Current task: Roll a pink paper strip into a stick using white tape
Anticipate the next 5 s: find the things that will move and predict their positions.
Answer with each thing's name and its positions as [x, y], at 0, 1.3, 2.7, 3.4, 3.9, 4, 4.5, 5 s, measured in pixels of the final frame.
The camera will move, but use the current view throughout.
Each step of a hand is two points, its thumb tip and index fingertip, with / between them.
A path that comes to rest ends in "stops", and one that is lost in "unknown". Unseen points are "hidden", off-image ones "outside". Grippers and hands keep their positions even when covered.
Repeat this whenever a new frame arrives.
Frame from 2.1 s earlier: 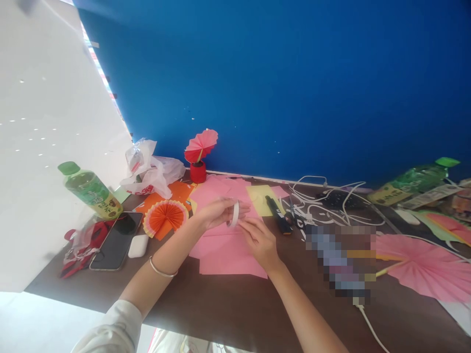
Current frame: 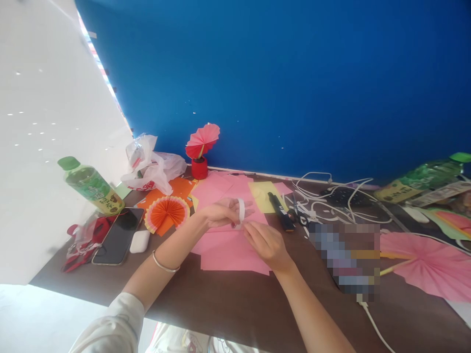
roll of white tape: [240, 213] [227, 192] [245, 211] [241, 208] [217, 191] stops
strip of white tape: hidden [265, 201] [257, 219] [284, 206] [270, 209] [269, 209] [254, 218] [250, 223]
left hand: [240, 224]/[255, 205] [219, 207]/[238, 192] [230, 225]/[240, 230] [227, 220]/[238, 225] [210, 200]/[223, 192] [204, 193]/[216, 179] [213, 232]/[210, 225] [223, 222]/[219, 221]
right hand: [247, 230]/[240, 225] [279, 207]/[278, 207] [255, 220]/[252, 218] [269, 208]/[266, 208] [258, 217]/[257, 213] [260, 216]/[262, 208] [250, 222]/[260, 198] [249, 220]/[251, 203]

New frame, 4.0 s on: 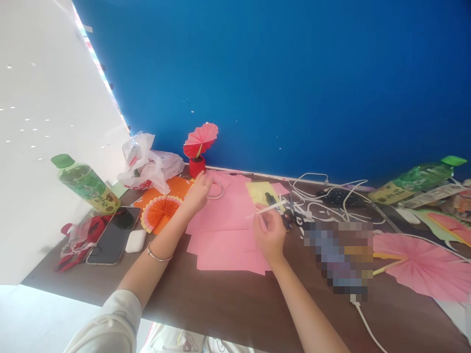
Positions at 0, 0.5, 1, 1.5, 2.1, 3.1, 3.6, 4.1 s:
strip of white tape: [266, 209] [250, 218] [246, 223] [243, 220] [241, 220] [239, 219] stops
folded pink paper strip: hidden [224, 230] [225, 226] [227, 219] [231, 212] stops
left hand: [202, 192]/[214, 179] [210, 232]/[206, 224] [220, 221]/[216, 220] [214, 220]/[219, 218] [215, 219]/[218, 219] [220, 228]/[223, 223] stops
right hand: [257, 216]/[259, 208] [246, 222]/[257, 198] [246, 220]/[248, 203] [242, 218]/[248, 203] [239, 218]/[246, 207] [225, 222]/[241, 208] [222, 223]/[240, 212] [223, 221]/[238, 215]

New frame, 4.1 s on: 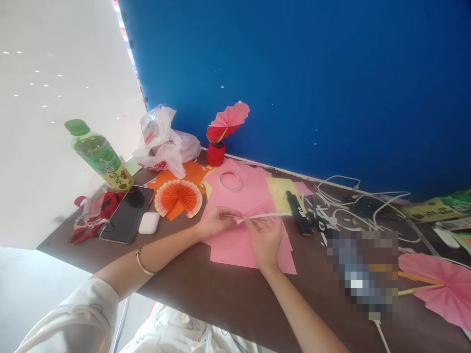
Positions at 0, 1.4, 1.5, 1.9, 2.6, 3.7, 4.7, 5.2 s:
strip of white tape: [263, 216] [258, 217] [258, 218] [253, 218] [254, 217] [252, 213] stops
folded pink paper strip: [252, 210] [248, 209] [248, 209] [244, 207] [246, 210] [243, 213] [243, 216] [244, 217]
left hand: [242, 221]/[243, 217] [244, 225]/[232, 218] [244, 226]/[230, 220] [244, 226]/[230, 219] [244, 229]/[233, 219] [248, 231]/[242, 213] [248, 240]/[250, 218] [249, 236]/[249, 211]
right hand: [245, 217]/[262, 212] [247, 218]/[258, 211] [247, 218]/[259, 211] [244, 220]/[254, 214] [246, 219]/[249, 220] stops

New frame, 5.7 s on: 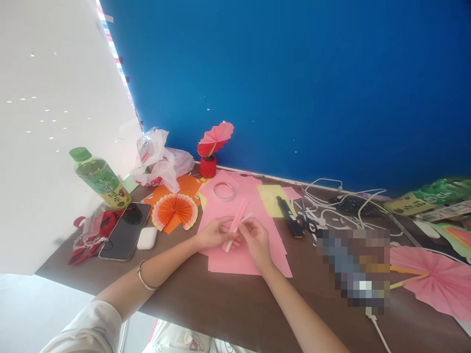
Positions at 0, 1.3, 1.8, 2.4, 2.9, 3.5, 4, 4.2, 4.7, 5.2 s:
strip of white tape: [243, 220] [242, 221] [241, 221] [241, 223] [237, 230] [233, 229] [230, 236] [226, 240] [225, 241] [246, 220]
folded pink paper strip: [236, 224] [236, 225] [234, 228] [234, 232] [231, 236] [228, 235] [226, 240] [223, 242] [224, 242] [245, 221]
left hand: [239, 235]/[241, 220] [241, 237]/[236, 236] [239, 235]/[237, 237] [241, 236]/[240, 235] [240, 232]/[235, 237] [238, 223]/[242, 231] [239, 231]/[241, 236] [239, 230]/[239, 239] [240, 234]/[240, 241] [228, 221]/[227, 216]
right hand: [240, 223]/[242, 225] [241, 222]/[242, 225] [238, 224]/[242, 226] [242, 221]/[250, 216] [245, 218]/[249, 213] [244, 220]/[244, 216] [245, 223]/[242, 222] [242, 221]/[240, 222] [246, 219]/[240, 226] [268, 214]/[265, 215]

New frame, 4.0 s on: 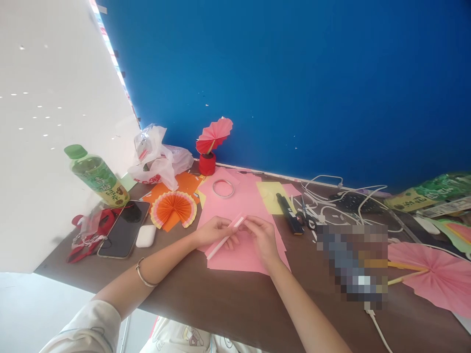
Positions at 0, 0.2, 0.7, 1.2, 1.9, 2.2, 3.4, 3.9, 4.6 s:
strip of white tape: [229, 233] [225, 237] [224, 239] [245, 217] [246, 216] [247, 217] [240, 220] stops
folded pink paper strip: [225, 237] [223, 239] [223, 240] [244, 218] [245, 218] [246, 218] [240, 221] stops
left hand: [239, 228]/[240, 234] [238, 228]/[239, 236] [239, 231]/[239, 238] [227, 218]/[226, 214] [227, 214]/[226, 212] [228, 222]/[227, 214] [231, 223]/[230, 210] stops
right hand: [244, 221]/[241, 219] [242, 219]/[239, 219] [245, 216]/[240, 223] [268, 211]/[265, 212] [268, 210]/[266, 211] [272, 210]/[270, 211] [238, 222]/[232, 221] stops

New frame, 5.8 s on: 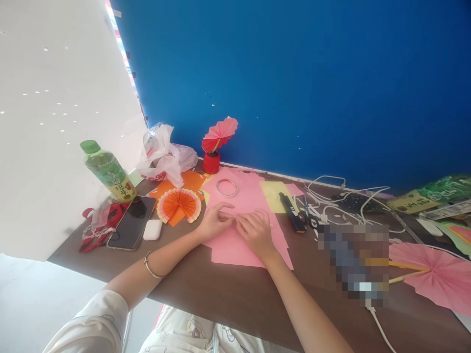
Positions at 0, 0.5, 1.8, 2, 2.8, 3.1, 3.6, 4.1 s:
strip of white tape: [242, 217] [255, 210] hidden hidden hidden hidden hidden hidden
left hand: [234, 220]/[234, 209] [230, 211]/[225, 202] [232, 216]/[227, 208] [233, 215]/[229, 208] [233, 212]/[231, 213] [230, 214]/[230, 212] [227, 213]/[230, 212] [234, 219]/[234, 217]
right hand: [240, 220]/[236, 222] [263, 210]/[260, 212] [244, 222]/[240, 215] [241, 219]/[240, 218] [242, 220]/[236, 220] [242, 223]/[233, 221] [240, 226]/[230, 220] [236, 224]/[230, 219]

